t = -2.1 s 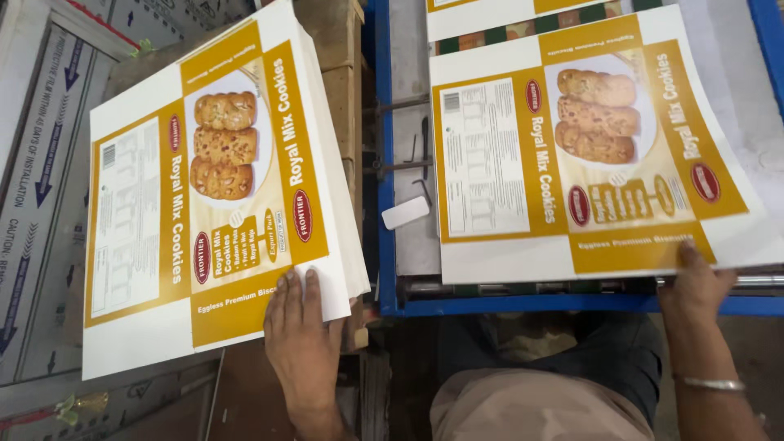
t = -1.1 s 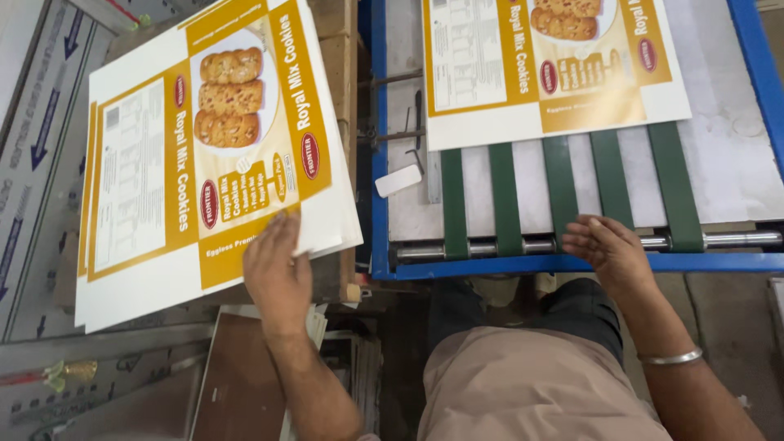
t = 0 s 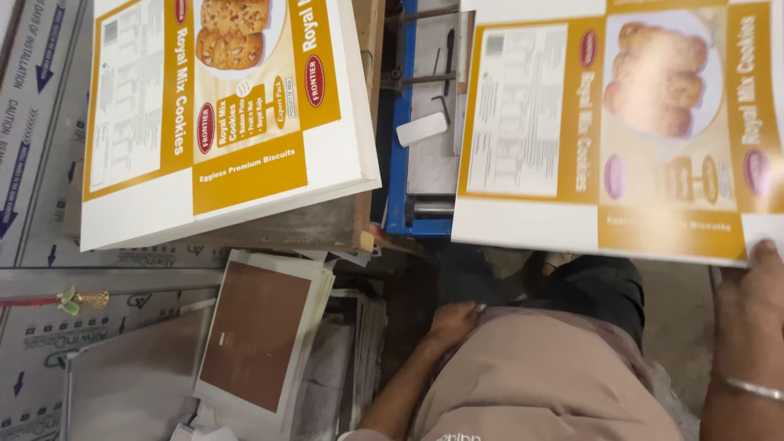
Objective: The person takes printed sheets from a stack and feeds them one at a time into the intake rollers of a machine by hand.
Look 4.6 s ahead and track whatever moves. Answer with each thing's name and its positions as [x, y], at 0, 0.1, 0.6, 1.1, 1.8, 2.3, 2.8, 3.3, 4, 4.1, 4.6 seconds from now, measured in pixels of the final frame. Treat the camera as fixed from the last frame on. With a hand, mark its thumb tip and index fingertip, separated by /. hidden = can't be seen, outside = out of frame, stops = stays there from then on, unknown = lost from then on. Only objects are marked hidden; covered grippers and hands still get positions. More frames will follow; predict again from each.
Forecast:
printed cookie box sheet: [627, 123] [616, 136] [624, 89] [617, 58] [617, 58] [617, 58] hidden hidden hidden hidden hidden
printed cookie box sheet: [214, 92] [214, 92] [214, 92] [212, 97] [221, 114] [240, 112] [567, 100] [625, 140] [653, 45] stops
printed cookie box sheet: hidden hidden hidden hidden hidden [68, 169] [68, 169] [218, 105] [223, 106] [223, 106] [219, 112]
left hand: [482, 312]/[474, 320] [483, 317]/[474, 327] [396, 229]/[369, 204] [332, 178]/[313, 158] [342, 207]/[325, 175] [334, 197]/[323, 162] [398, 226]/[364, 187] [328, 199]/[319, 178] [328, 205]/[319, 182] [330, 205]/[320, 182] [334, 207]/[321, 185]
right hand: [768, 240]/[757, 221] [763, 247]/[749, 234] [744, 179]/[743, 164] [635, 285]/[624, 282] [601, 273]/[591, 270] [544, 244]/[526, 227] [719, 167]/[745, 143] [726, 245]/[753, 226] [607, 300]/[612, 292] [596, 322]/[603, 314] [599, 336]/[616, 344]

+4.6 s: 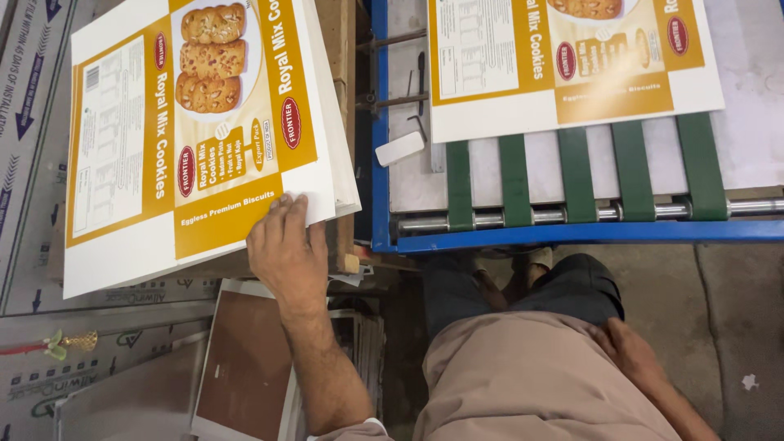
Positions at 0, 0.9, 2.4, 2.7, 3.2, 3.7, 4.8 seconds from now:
printed cookie box sheet: [194, 135] [224, 140] [579, 63] [567, 28] [567, 28] [567, 28] hidden
printed cookie box sheet: hidden [84, 177] [192, 131] [190, 133] [277, 132] [509, 83] [578, 104]
printed cookie box sheet: hidden hidden hidden hidden [92, 163] [92, 163] [201, 134]
left hand: [316, 221]/[301, 199] [331, 211]/[324, 193] [314, 225]/[300, 201] [290, 229]/[273, 198] [404, 218]/[394, 178] [340, 215]/[304, 179] [312, 210]/[300, 198]
right hand: [591, 328]/[609, 334] [533, 278]/[517, 255] [663, 163]/[650, 161] [643, 188]/[628, 188] [530, 205]/[507, 188] [686, 138]/[704, 114] [723, 192]/[739, 177]

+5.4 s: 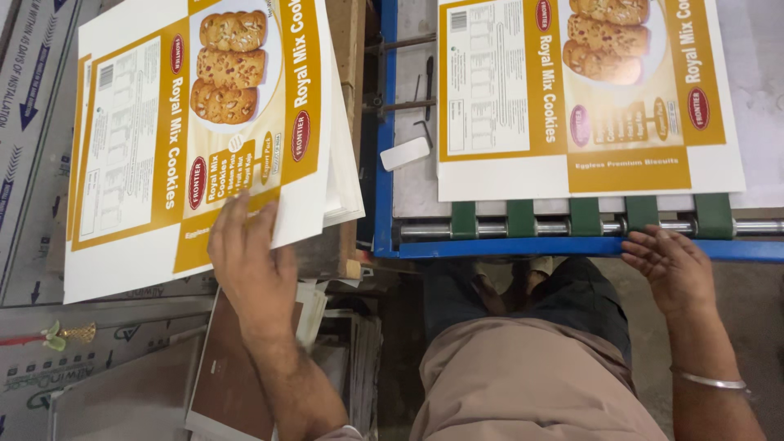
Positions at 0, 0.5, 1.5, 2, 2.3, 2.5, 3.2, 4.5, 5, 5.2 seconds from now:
printed cookie box sheet: [206, 141] [232, 146] [606, 115] [593, 173] [591, 139] [588, 117] [573, 67] stops
printed cookie box sheet: hidden [80, 172] [192, 136] [192, 131] [193, 133] [189, 134] [190, 134] [585, 122] [586, 163] [587, 147]
left hand: [286, 241]/[275, 206] [329, 224]/[319, 191] [318, 222]/[296, 191] [315, 222]/[293, 191] [306, 224]/[290, 197] [308, 224]/[288, 196] [267, 223]/[260, 190] [315, 215]/[300, 187] [309, 219]/[287, 191] [308, 219]/[286, 194]
right hand: [663, 230]/[647, 227] [583, 217]/[560, 205] [742, 199]/[729, 181] [729, 282]/[742, 264] [733, 232]/[741, 221] [705, 204]/[713, 192] [631, 223]/[614, 219] [733, 210]/[724, 193] [718, 277]/[735, 260] [725, 238]/[737, 222]

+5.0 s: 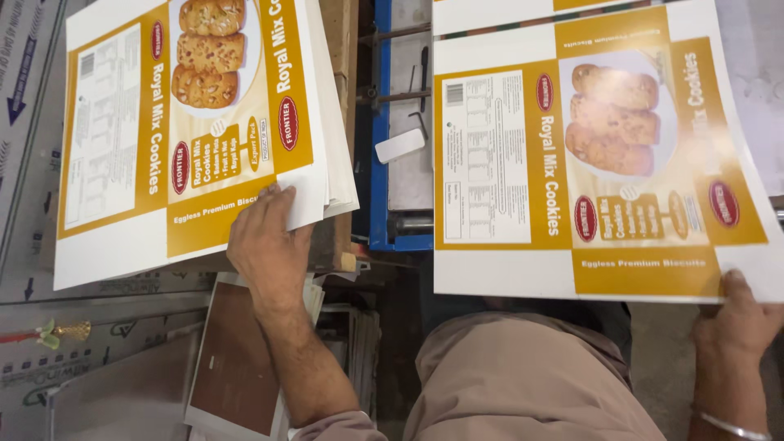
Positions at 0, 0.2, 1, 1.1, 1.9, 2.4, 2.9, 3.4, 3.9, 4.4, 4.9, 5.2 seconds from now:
printed cookie box sheet: [594, 162] [599, 150] [587, 113] [587, 113] [587, 113] [587, 113] hidden hidden hidden hidden hidden hidden
printed cookie box sheet: [190, 129] [194, 135] [192, 144] [191, 143] [174, 149] [322, 165] [577, 90] [578, 115] [570, 69] [489, 65] stops
printed cookie box sheet: hidden hidden hidden hidden hidden [90, 155] [90, 155] [172, 129] [177, 129] [150, 131] [218, 136] [384, 115]
left hand: [311, 218]/[289, 191] [310, 218]/[288, 193] [314, 219]/[285, 195] [314, 221]/[285, 197] [265, 227]/[252, 196] [491, 251]/[484, 208] [297, 219]/[265, 184] [290, 225]/[277, 202] [287, 235]/[276, 202] [223, 216]/[211, 181] [351, 214]/[339, 179] [474, 284]/[451, 234]
right hand: [729, 274]/[746, 256] [736, 234]/[749, 218] [668, 224]/[667, 218] [668, 224]/[668, 217] [662, 226]/[661, 221] [531, 216]/[517, 192] [717, 176]/[710, 157] [723, 222]/[717, 205] [671, 181]/[666, 174] [648, 222]/[633, 217] [550, 212]/[528, 197] [572, 175]/[571, 140]

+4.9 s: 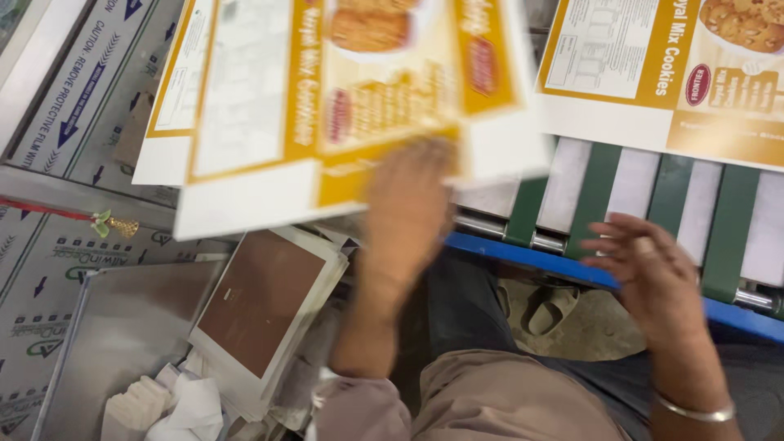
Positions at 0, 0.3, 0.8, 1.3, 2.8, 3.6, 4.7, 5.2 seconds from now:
printed cookie box sheet: [361, 80] [513, 102] [708, 133] [690, 194] [701, 60] [701, 60] hidden hidden
printed cookie box sheet: [169, 98] [169, 98] [307, 75] [311, 68] [387, 90] [729, 126] [730, 133] [755, 56]
printed cookie box sheet: hidden hidden hidden hidden [179, 73] [305, 68] [311, 73] [309, 76]
left hand: [444, 190]/[446, 153] [553, 290]/[544, 234] [398, 185]/[402, 155] [389, 184]/[387, 151] [492, 214]/[501, 170] [398, 183]/[395, 155] [383, 185]/[380, 154] [386, 190]/[378, 157]
right hand: [638, 245]/[616, 224] [672, 214]/[680, 179] outside outside [605, 240]/[584, 215] outside outside [742, 288]/[725, 279]

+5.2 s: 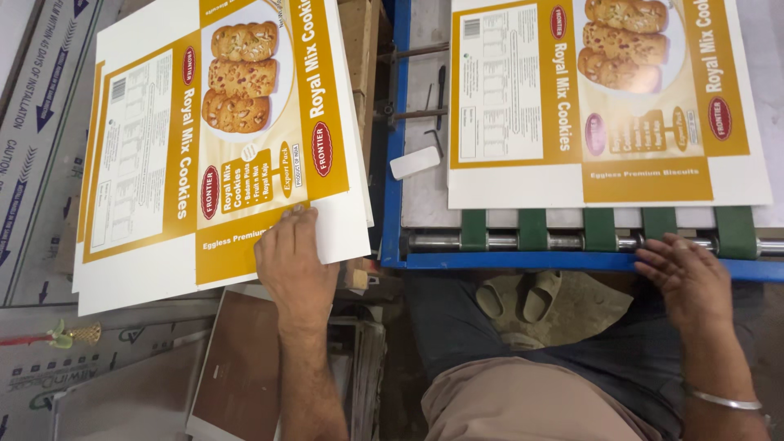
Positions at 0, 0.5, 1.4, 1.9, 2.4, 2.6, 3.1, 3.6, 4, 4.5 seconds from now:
printed cookie box sheet: [223, 149] [259, 156] [628, 105] [618, 169] [611, 141] [612, 121] [608, 88] [608, 88] [608, 88] hidden
printed cookie box sheet: hidden [86, 174] [211, 141] [208, 136] [214, 139] [214, 138] [209, 137] [356, 159] [535, 118] [613, 132]
printed cookie box sheet: hidden hidden hidden hidden hidden hidden hidden [134, 162] [134, 162] [210, 143]
left hand: [331, 236]/[313, 208] [373, 238]/[367, 195] [340, 228]/[320, 194] [337, 230]/[315, 196] [329, 231]/[315, 203] [329, 232]/[313, 203] [286, 230]/[278, 193] [517, 284]/[499, 224] [364, 230]/[332, 195] [330, 231]/[316, 203]
right hand: [681, 242]/[667, 235] [547, 235]/[524, 215] [748, 188]/[742, 169] [768, 281]/[750, 264] [763, 225]/[747, 206] [732, 212]/[737, 200] [686, 240]/[674, 233] [549, 227]/[536, 201] [719, 191]/[716, 166] [761, 223]/[745, 202]

